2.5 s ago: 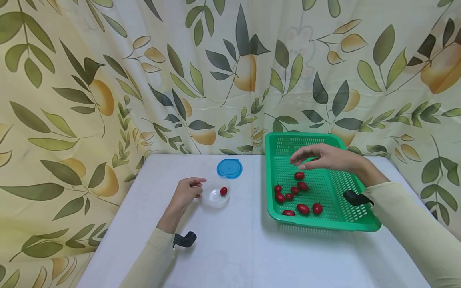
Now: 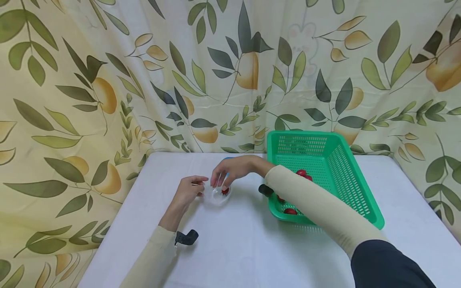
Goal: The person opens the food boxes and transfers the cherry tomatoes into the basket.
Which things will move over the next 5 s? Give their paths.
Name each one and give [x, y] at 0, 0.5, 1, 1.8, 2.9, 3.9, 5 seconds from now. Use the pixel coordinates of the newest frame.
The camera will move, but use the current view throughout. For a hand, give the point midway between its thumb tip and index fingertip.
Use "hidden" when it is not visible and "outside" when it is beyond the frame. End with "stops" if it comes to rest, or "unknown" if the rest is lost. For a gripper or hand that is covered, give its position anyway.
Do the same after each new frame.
red cherry tomato: [225, 190] [225, 190] [220, 197] [215, 197] [214, 186] [235, 177] [276, 171]
right hand: [226, 187] [221, 192] [224, 197] [223, 200] [222, 189] [242, 179] [282, 173]

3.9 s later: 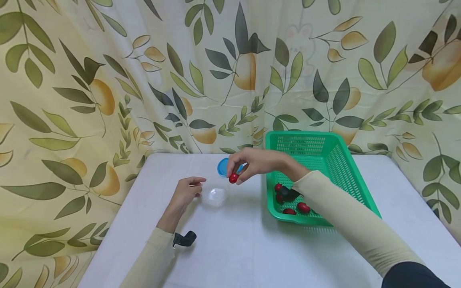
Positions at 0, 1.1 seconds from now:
red cherry tomato: [233, 178] [274, 171]
right hand: [240, 180] [281, 173]

